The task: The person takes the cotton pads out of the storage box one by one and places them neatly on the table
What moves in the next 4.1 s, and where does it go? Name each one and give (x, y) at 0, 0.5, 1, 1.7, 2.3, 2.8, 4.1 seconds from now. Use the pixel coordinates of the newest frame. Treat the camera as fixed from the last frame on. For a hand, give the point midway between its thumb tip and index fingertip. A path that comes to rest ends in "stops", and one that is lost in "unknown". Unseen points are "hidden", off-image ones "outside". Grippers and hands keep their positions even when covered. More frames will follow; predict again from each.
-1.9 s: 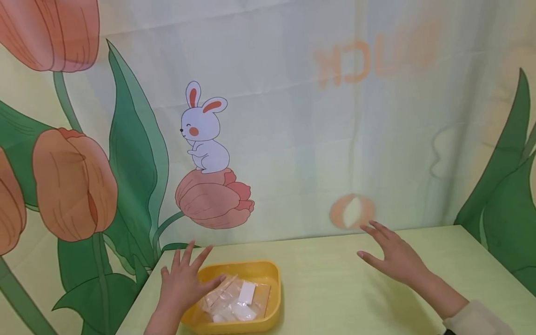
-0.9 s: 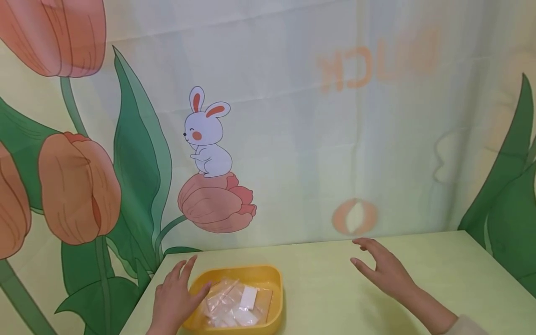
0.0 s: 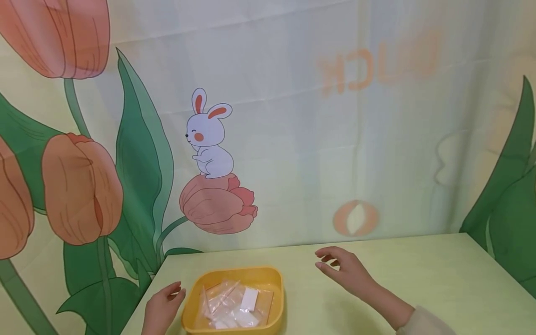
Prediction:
left hand: (187, 273) (188, 280) (189, 283) (190, 288) stops
right hand: (305, 249) (293, 249) (280, 252) (266, 258) (255, 258) (247, 258) (237, 264)

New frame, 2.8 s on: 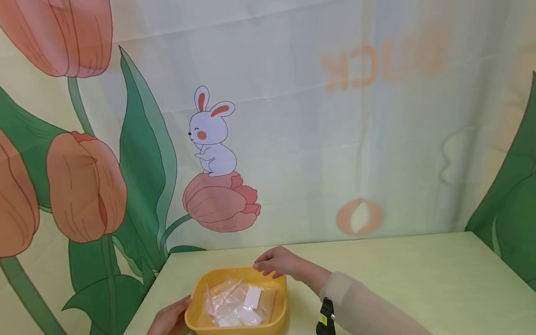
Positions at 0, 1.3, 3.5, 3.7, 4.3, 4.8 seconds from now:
right hand: (250, 256) (240, 263) unknown

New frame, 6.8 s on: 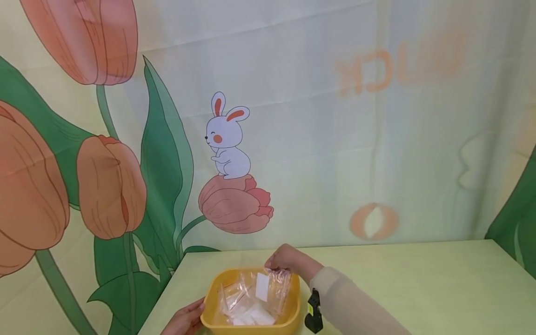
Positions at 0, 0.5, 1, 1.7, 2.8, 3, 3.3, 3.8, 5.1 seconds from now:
cotton pad in clear zip bag: (262, 287) (263, 281) (264, 274) (268, 263) (287, 241) (293, 241) (302, 243) (311, 248) (339, 275)
right hand: (262, 256) (263, 250) (263, 245) (267, 234) (288, 216) (294, 216) (303, 218) (311, 222) (334, 248)

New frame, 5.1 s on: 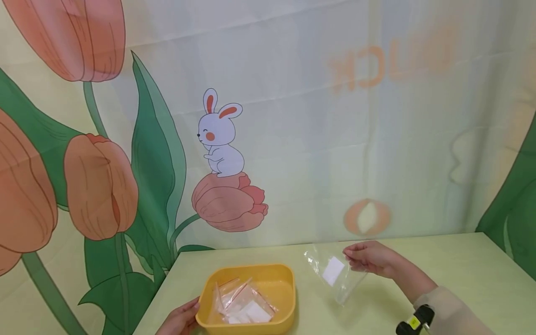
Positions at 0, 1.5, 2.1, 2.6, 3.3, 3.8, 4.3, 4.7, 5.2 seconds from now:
cotton pad in clear zip bag: (333, 272) (357, 298) (361, 303) (364, 303) (363, 309) stops
right hand: (328, 244) (349, 270) (353, 273) (359, 275) (360, 276) (354, 259) (342, 245) (327, 240) (303, 237)

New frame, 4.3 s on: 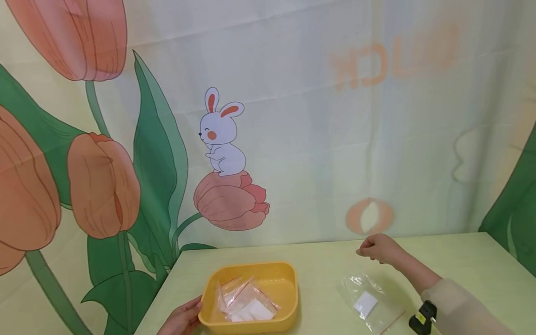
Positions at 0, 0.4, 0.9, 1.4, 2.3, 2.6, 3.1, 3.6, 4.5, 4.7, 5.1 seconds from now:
cotton pad in clear zip bag: (260, 311) (260, 311) (260, 311) (260, 311) (260, 311) (260, 311) (260, 311) (260, 311) (260, 309) (260, 306) (262, 298)
right hand: (343, 243) (328, 238) (305, 236) (282, 240) (259, 266) (260, 274) (260, 283) (261, 287) (259, 280) (255, 276) (255, 269)

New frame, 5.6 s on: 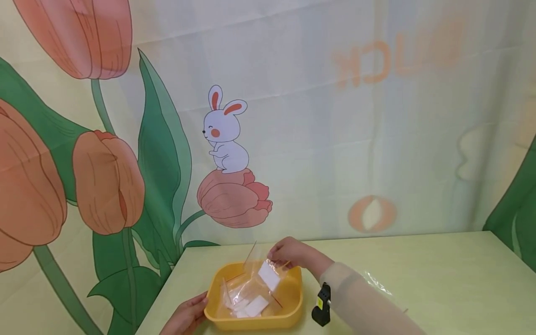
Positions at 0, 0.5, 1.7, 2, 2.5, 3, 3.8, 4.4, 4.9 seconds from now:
cotton pad in clear zip bag: (269, 274) (279, 261) (327, 261) (345, 274) (368, 296) (378, 304) (383, 305) stops
right hand: (263, 249) (274, 237) (319, 239) (334, 250) (354, 270) (366, 275) (371, 275) unknown

